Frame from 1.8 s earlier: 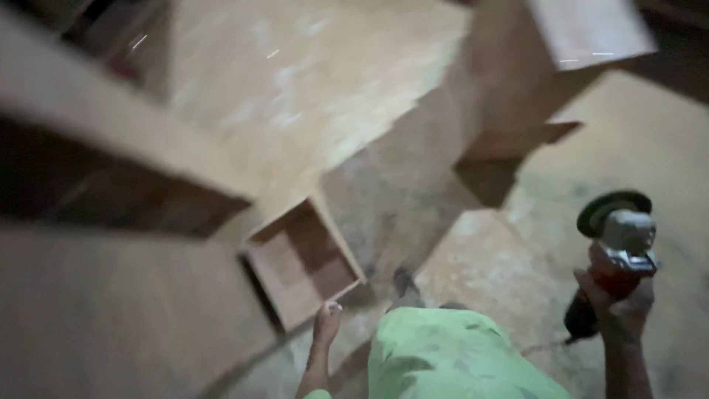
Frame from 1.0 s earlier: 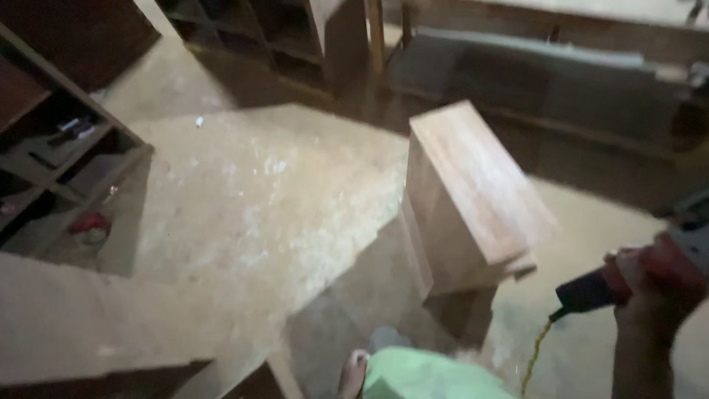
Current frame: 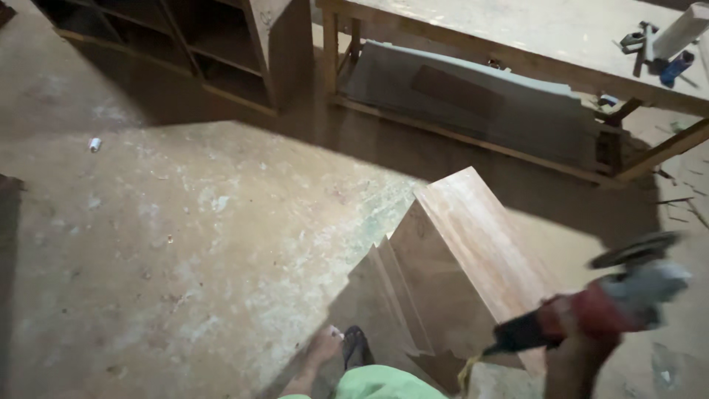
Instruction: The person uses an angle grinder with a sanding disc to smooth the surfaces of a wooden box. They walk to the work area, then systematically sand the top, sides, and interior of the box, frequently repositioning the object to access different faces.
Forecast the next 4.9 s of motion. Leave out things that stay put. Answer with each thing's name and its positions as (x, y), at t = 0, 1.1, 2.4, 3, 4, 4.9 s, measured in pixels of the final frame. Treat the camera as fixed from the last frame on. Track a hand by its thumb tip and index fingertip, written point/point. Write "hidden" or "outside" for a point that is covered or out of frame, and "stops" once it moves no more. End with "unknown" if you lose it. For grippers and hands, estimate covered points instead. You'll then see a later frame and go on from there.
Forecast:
red angle grinder: (598, 307) (540, 343) (539, 342) (528, 272) (559, 242) (447, 207)
yellow power cord: (465, 371) (434, 388) hidden hidden (453, 254) (451, 265)
left hand: (345, 333)/(341, 332) (288, 181)/(298, 160) (463, 342)/(478, 316) (460, 274)/(459, 273) (390, 235)/(391, 236) (397, 250)/(403, 249)
right hand: (590, 351)/(606, 342) (518, 338)/(541, 323) (518, 326)/(537, 324) (526, 249)/(553, 254) (519, 218)/(543, 221) (443, 217)/(456, 211)

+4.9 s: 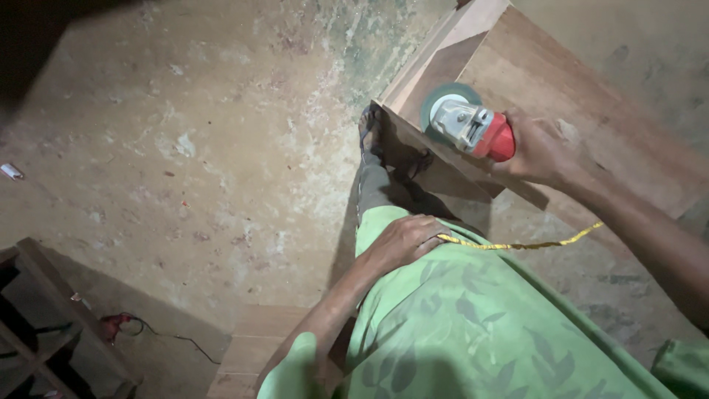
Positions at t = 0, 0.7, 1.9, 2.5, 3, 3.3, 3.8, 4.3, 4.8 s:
red angle grinder: (487, 133) (509, 121) (597, 88) (548, 91) (563, 123) (580, 156) (568, 156) (503, 125) (493, 150)
yellow power cord: (521, 246) (523, 248) (525, 253) (470, 238) (459, 238) (451, 250) (444, 254) (429, 252) (428, 272)
left hand: (442, 242)/(447, 233) (443, 241)/(447, 230) (451, 232)/(459, 225) (415, 186)/(424, 184) (410, 181)/(419, 179) (411, 185)/(419, 184) (410, 190)/(418, 192) (402, 199)/(411, 200) (404, 207)/(410, 207)
right hand: (489, 169)/(503, 127) (514, 159)/(527, 121) (571, 120)/(603, 92) (518, 118)/(553, 95) (530, 142)/(574, 123) (544, 166)/(581, 162) (535, 174)/(554, 177) (479, 149)/(519, 134) (468, 172)/(500, 160)

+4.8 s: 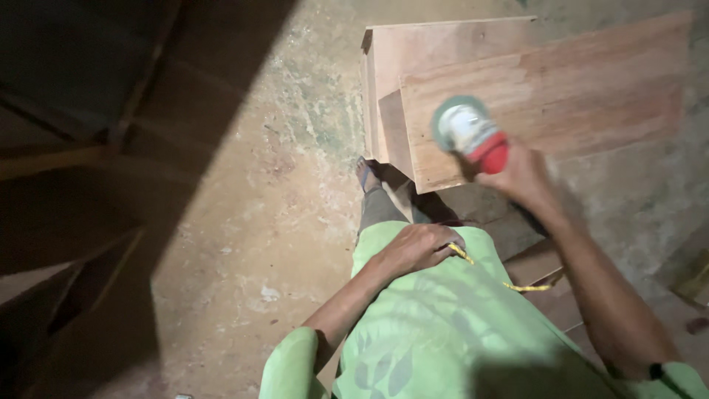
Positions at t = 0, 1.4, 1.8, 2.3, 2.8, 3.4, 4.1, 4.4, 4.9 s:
red angle grinder: (483, 147) (470, 187) (568, 183) (552, 192) (508, 207) (563, 203) (471, 189) (469, 207) (545, 211)
yellow power cord: (515, 287) (464, 265) (534, 315) (532, 319) (537, 325) (528, 324) (519, 307) (522, 314) (529, 325)
left hand: (454, 250)/(459, 246) (454, 261)/(460, 256) (451, 262)/(458, 257) (452, 265)/(459, 261) (453, 266)/(461, 262) (454, 265)/(461, 260) (457, 267)/(464, 263) (456, 269)/(463, 265) (456, 276)/(463, 274)
right hand: (479, 179)/(495, 148) (472, 218)/(487, 182) (548, 206)/(575, 186) (532, 213)/(562, 184) (499, 232)/(527, 203) (538, 222)/(566, 205) (467, 216)/(482, 182) (467, 231)/(484, 201) (526, 233)/(557, 207)

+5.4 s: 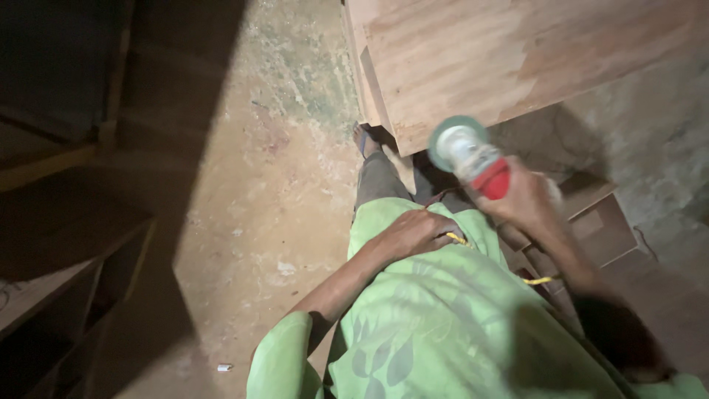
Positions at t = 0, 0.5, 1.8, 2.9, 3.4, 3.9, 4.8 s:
red angle grinder: (485, 173) (529, 152) (617, 103) (656, 57) (551, 51) (521, 45) outside
yellow power cord: (530, 282) (535, 277) (588, 247) (609, 217) (541, 190) (538, 189) (572, 170)
left hand: (452, 241)/(460, 237) (464, 236)/(469, 232) (510, 214)/(517, 208) (516, 198)/(521, 191) (459, 161)/(463, 149) (467, 163)/(471, 153) (469, 160)/(471, 151)
right hand: (480, 199)/(503, 161) (520, 183)/(552, 152) (596, 130)/(626, 96) (633, 87)/(657, 71) (547, 85)/(565, 50) (535, 82)/(547, 43) (633, 29)/(650, 0)

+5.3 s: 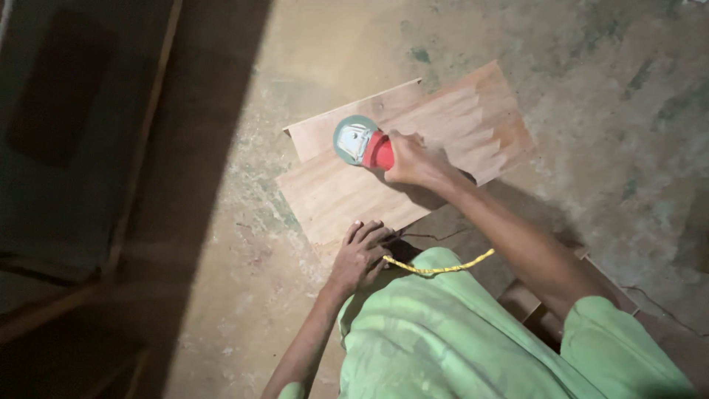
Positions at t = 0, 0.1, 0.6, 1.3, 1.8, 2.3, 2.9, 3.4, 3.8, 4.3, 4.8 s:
red angle grinder: (377, 150) (397, 141) (410, 142) (507, 100) (460, 121) (547, 86) (558, 96) (545, 116) (500, 149) (518, 153) (555, 145)
yellow power cord: (438, 270) (448, 268) (455, 276) (519, 252) (512, 247) (541, 239) (547, 239) (544, 244) (527, 257) (534, 262) (543, 259)
left hand: (385, 264)/(386, 256) (387, 262)/(388, 253) (392, 260)/(398, 246) (455, 232)/(460, 221) (461, 224)/(466, 214) (464, 226)/(467, 216) (466, 225)/(467, 217) (468, 225)/(467, 217) (462, 226)/(466, 218) stops
right hand: (386, 171)/(398, 145) (395, 161)/(404, 138) (414, 169)/(422, 135) (506, 127)/(517, 106) (462, 147)/(472, 107) (539, 113)/(559, 89) (548, 127)/(565, 101) (533, 137)/(552, 117) (500, 172)/(511, 138) (519, 177)/(530, 152) (549, 172)/(570, 149)

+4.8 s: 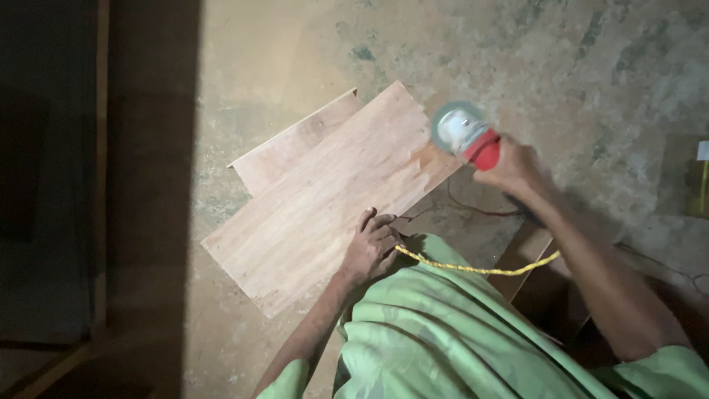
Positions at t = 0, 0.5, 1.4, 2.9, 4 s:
red angle grinder: (480, 146) (495, 144) (451, 193) (492, 188) (468, 143)
yellow power cord: (479, 270) (481, 266) (418, 266) (480, 285) (485, 288)
left hand: (398, 248)/(400, 241) (397, 253)/(401, 243) (394, 253)/(397, 245) (396, 259)/(399, 250) (410, 268)/(409, 263)
right hand: (478, 176)/(496, 146) (491, 172)/(510, 144) (460, 222)/(470, 191) (492, 217)/(506, 194) (462, 169)/(471, 148)

